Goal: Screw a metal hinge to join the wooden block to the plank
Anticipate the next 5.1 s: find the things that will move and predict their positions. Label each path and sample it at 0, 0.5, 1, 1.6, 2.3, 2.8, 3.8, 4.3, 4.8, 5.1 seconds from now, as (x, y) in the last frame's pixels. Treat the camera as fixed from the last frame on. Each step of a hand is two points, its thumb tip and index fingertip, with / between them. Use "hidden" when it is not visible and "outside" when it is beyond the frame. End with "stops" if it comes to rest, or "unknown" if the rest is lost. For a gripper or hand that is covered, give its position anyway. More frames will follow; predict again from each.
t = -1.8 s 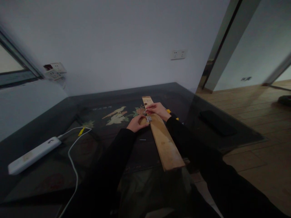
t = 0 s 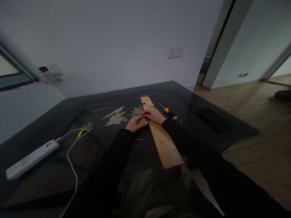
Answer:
yellow and black screwdriver: (167, 111) (167, 111) (167, 110) (158, 86) (145, 99) (144, 100) (133, 102) stops
right hand: (144, 115)/(142, 115) (169, 112)/(169, 109) (170, 117)/(168, 109) (166, 78)/(165, 75) (142, 92)/(144, 88) (140, 93)/(143, 89) (128, 98)/(122, 93) (121, 97)/(122, 92) (123, 99)/(121, 95) (121, 97)/(120, 91)

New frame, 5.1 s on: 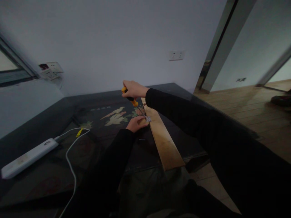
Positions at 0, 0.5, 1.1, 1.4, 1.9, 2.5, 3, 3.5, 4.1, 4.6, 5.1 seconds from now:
right hand: (123, 96)/(123, 90) (125, 101)/(124, 94) (123, 97)/(122, 94) (125, 99)/(124, 94) (130, 100)/(123, 96) (126, 97)/(123, 95) (137, 96)/(130, 92) (137, 98)/(130, 94) (136, 100)/(127, 97) (136, 101)/(126, 98) (127, 100)/(126, 98)

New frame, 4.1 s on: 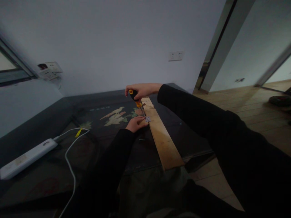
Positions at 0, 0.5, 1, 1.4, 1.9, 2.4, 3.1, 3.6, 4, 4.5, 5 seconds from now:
right hand: (136, 100)/(127, 97) (136, 101)/(126, 98) (127, 100)/(126, 98) (124, 97)/(128, 93) (124, 97)/(125, 95) (124, 97)/(125, 96) (125, 97)/(125, 97) (127, 98)/(123, 98) (125, 98)/(123, 98) stops

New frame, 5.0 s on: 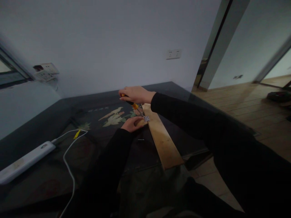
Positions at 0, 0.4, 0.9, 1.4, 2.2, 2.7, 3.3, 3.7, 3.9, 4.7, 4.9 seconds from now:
yellow and black screwdriver: (135, 106) (134, 106) (134, 107) (134, 107) (135, 106) (135, 105) (156, 98) (168, 107) (168, 108) stops
silver screw: (141, 139) (141, 139) (141, 139) (141, 139) (141, 139) (141, 139) (141, 139) (141, 139) (141, 141) (139, 134) (139, 133)
left hand: (143, 126)/(144, 119) (143, 126)/(144, 119) (143, 126)/(144, 119) (143, 126)/(144, 119) (143, 127)/(144, 119) (143, 127)/(144, 119) (143, 124)/(143, 117) (139, 141)/(138, 137) (139, 142)/(137, 140) (137, 136)/(137, 136) (136, 135)/(136, 135)
right hand: (120, 99)/(121, 98) (121, 101)/(121, 99) (122, 102)/(120, 99) (122, 100)/(119, 99) (122, 101)/(122, 95) (124, 100)/(123, 94) (163, 88)/(164, 89) (178, 102)/(179, 104) (177, 102)/(178, 105) stops

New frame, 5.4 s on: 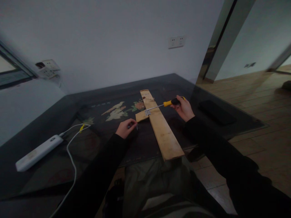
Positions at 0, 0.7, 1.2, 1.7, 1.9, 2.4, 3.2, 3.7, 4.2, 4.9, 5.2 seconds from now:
yellow and black screwdriver: (167, 104) (168, 103) (169, 102) (163, 95) (161, 97) (159, 98) (137, 98) (133, 98) (134, 97) stops
silver screw: (137, 127) (145, 112) hidden hidden hidden (146, 112) stops
left hand: (137, 125)/(137, 125) (145, 109)/(145, 109) (146, 112)/(146, 112) (146, 113)/(147, 112) (146, 113)/(147, 111) (146, 113)/(147, 111) (146, 114)/(145, 113) (146, 115)/(144, 110) (147, 120)/(145, 110) (146, 120)/(146, 112) (146, 120)/(145, 113)
right hand: (176, 96)/(178, 98) (177, 96)/(178, 98) (178, 95)/(180, 97) (172, 84)/(176, 82) (167, 86)/(170, 84) (164, 88)/(168, 87) (125, 92)/(127, 87) (123, 93)/(120, 90) (124, 91)/(122, 88) (123, 88)/(125, 82) (125, 90)/(123, 83)

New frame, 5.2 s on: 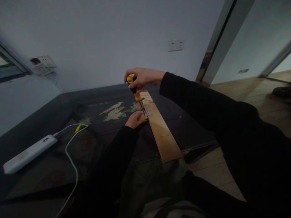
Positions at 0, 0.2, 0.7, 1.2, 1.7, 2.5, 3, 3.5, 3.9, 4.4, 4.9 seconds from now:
yellow and black screwdriver: (137, 96) (136, 96) (133, 98) (131, 100) (131, 100) (131, 101) (132, 98) stops
right hand: (127, 90)/(125, 83) (127, 92)/(126, 85) (122, 93)/(120, 86) (118, 95)/(117, 85) (120, 96)/(116, 89) (121, 97)/(116, 90) (121, 93)/(117, 85) (123, 95)/(119, 85) (124, 93)/(120, 86) (124, 92)/(120, 87) (120, 92)/(121, 87)

